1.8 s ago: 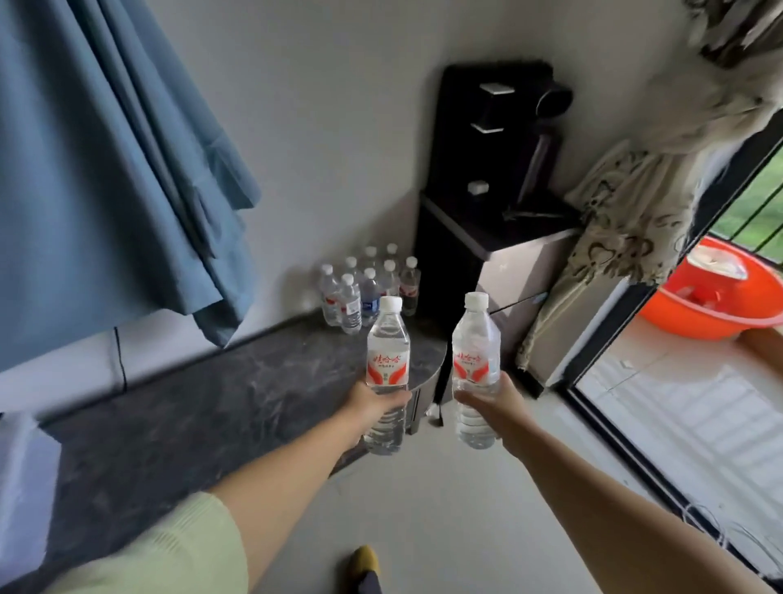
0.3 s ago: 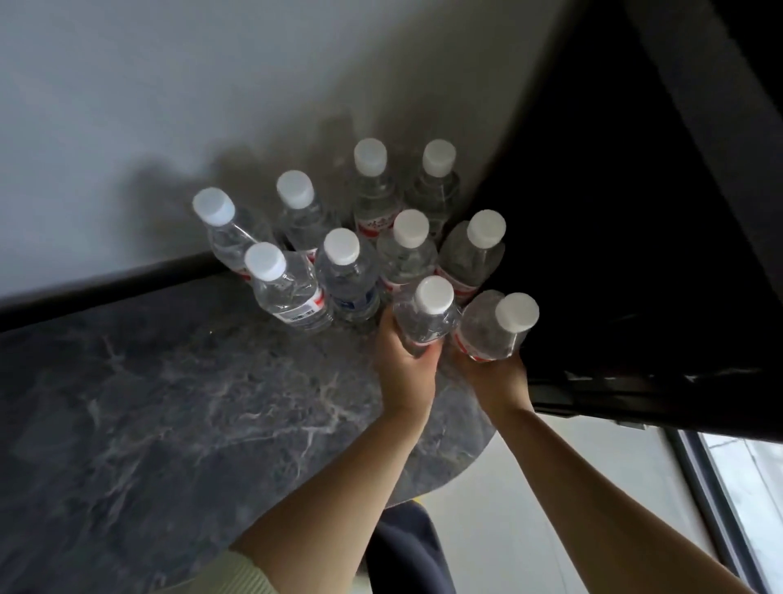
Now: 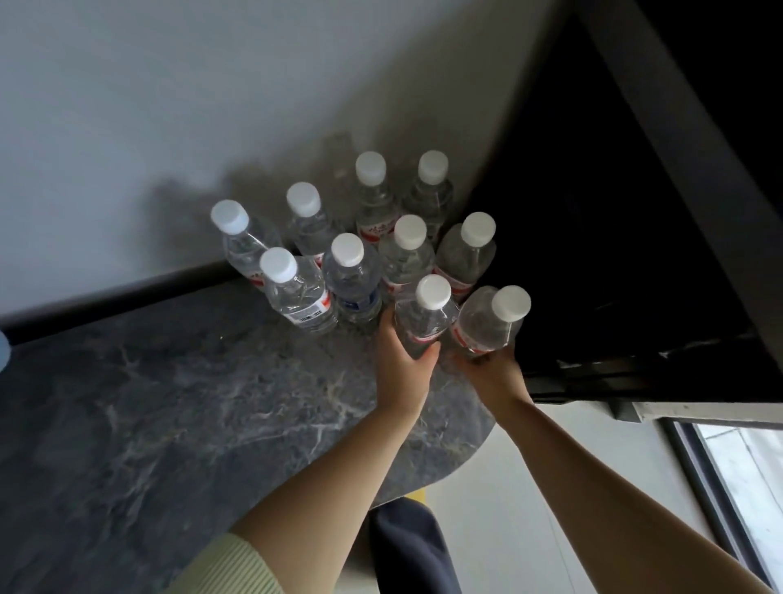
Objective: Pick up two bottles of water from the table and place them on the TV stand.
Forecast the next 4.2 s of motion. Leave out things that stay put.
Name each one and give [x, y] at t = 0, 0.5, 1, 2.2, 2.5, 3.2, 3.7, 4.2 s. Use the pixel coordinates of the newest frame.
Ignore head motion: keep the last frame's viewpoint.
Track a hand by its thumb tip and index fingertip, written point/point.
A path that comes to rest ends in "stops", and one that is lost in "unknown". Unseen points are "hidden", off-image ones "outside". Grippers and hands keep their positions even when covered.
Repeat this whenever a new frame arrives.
left hand: [436, 343]/[394, 312] [424, 352]/[378, 293] [412, 313]/[361, 162] unknown
right hand: [443, 351]/[477, 323] [462, 367]/[543, 318] [711, 280]/[764, 151] unknown

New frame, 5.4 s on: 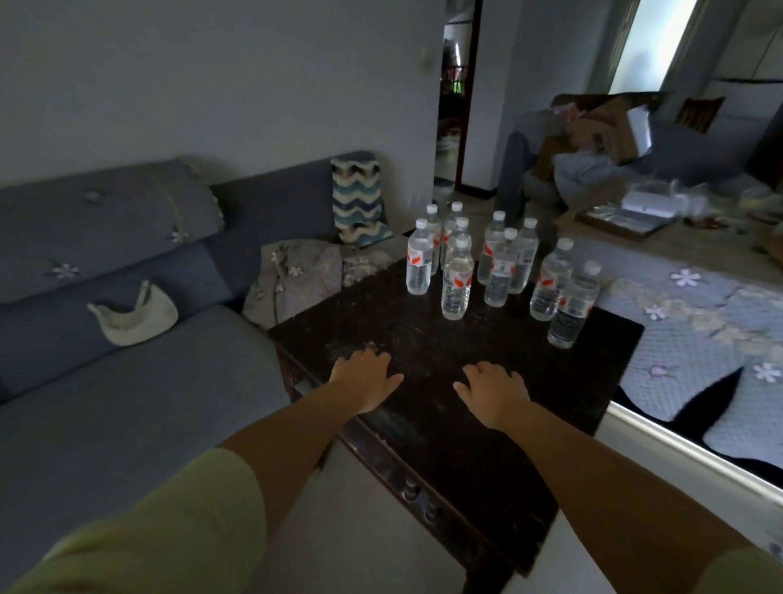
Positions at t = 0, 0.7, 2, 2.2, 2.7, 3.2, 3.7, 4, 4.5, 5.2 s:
clear water bottle with red label: [418, 258] [418, 258] [454, 282] [492, 308] [665, 524] outside hidden hidden hidden hidden
clear water bottle with red label: [456, 279] [456, 279] [489, 308] [539, 351] outside hidden hidden hidden hidden hidden
left hand: [400, 372]/[383, 358] [410, 298]/[400, 287] [458, 297]/[453, 285] [494, 325]/[491, 311] [643, 554]/[647, 513] outside unknown
right hand: [456, 379]/[466, 369] [448, 304]/[470, 301] [470, 318]/[498, 319] [516, 360]/[551, 366] outside unknown

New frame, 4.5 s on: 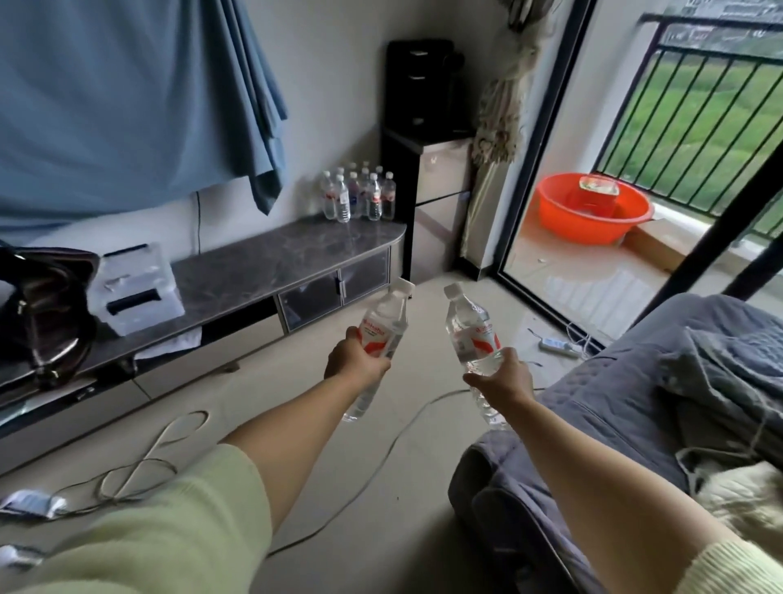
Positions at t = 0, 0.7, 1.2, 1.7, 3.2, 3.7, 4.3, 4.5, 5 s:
clear water bottle with red label: [379, 340] [369, 228] [375, 199] [377, 185] [331, 204] stops
clear water bottle with red label: [475, 349] [438, 237] [426, 204] [423, 187] [362, 214] stops
left hand: [392, 359]/[367, 341] [379, 245]/[364, 234] [383, 211]/[369, 207] [385, 193]/[371, 193] [338, 211]/[328, 204] [339, 213]/[328, 207] [339, 163]/[326, 156] [345, 136]/[338, 130] [340, 108]/[336, 104]
right hand: [464, 375]/[494, 357] [427, 252]/[448, 246] [420, 216]/[433, 213] [417, 196]/[428, 193] [353, 213]/[367, 211] [354, 214]/[371, 213] [355, 173]/[363, 162] [359, 147]/[361, 139] [356, 113]/[358, 107]

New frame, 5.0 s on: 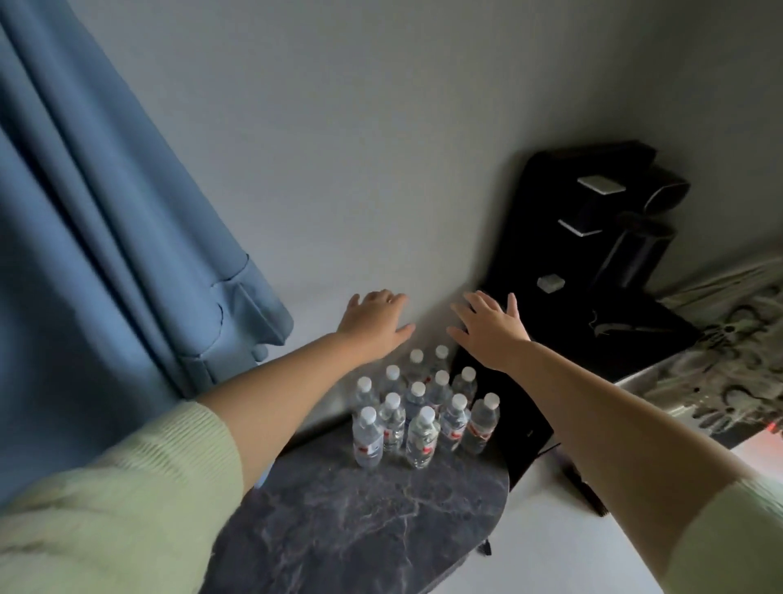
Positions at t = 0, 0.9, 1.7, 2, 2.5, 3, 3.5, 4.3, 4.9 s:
left hand: [412, 322]/[402, 299] outside/[240, 588] unknown
right hand: [450, 325]/[452, 299] [324, 539]/[301, 481] unknown

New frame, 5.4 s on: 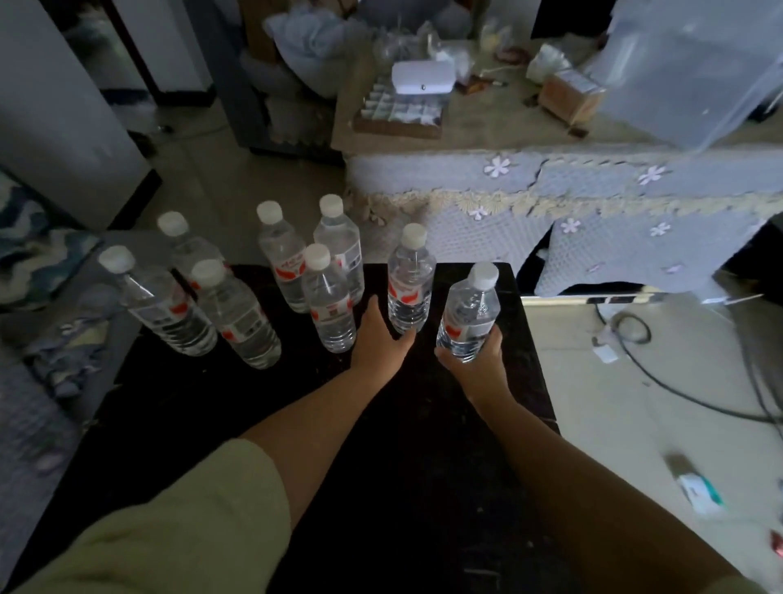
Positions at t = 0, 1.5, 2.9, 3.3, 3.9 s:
clear water bottle with red label: [410, 282] [394, 420] hidden hidden hidden
clear water bottle with red label: [467, 316] [535, 445] hidden hidden hidden
left hand: [416, 328]/[373, 295] [404, 462]/[385, 412] unknown
right hand: [433, 354]/[482, 322] [495, 475]/[539, 460] unknown

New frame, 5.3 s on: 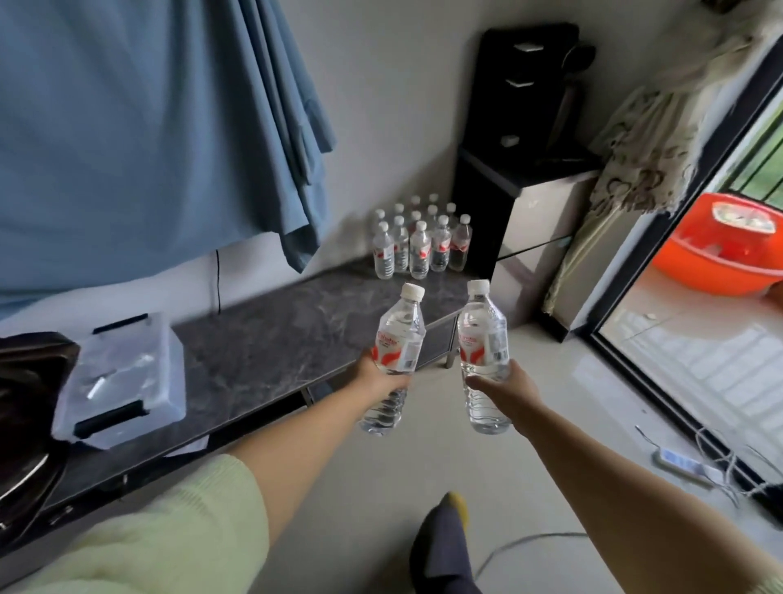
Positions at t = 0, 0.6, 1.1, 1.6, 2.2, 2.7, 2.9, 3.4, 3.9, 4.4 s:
clear water bottle with red label: [394, 355] [419, 256] [405, 233] [406, 244] [403, 260] [405, 257] [405, 257] [405, 257] [405, 257] hidden
clear water bottle with red label: [483, 355] [493, 243] [462, 231] [445, 249] [442, 260] [437, 254] [437, 254] [437, 254] [437, 254] hidden
left hand: [413, 382]/[392, 361] [437, 269]/[418, 266] [417, 248]/[405, 244] [415, 255]/[402, 250] [412, 270]/[398, 265] [416, 257]/[397, 255] [415, 226]/[400, 222] [418, 169]/[408, 166] [373, 154]/[358, 154] [312, 218]/[291, 229]
right hand: [467, 380]/[480, 368] [481, 260]/[494, 256] [451, 246]/[464, 241] [436, 261]/[449, 256] [431, 269]/[443, 263] [431, 264]/[449, 259] [437, 238]/[452, 232] [430, 169]/[436, 171] [383, 154]/[387, 155] [328, 216]/[318, 215]

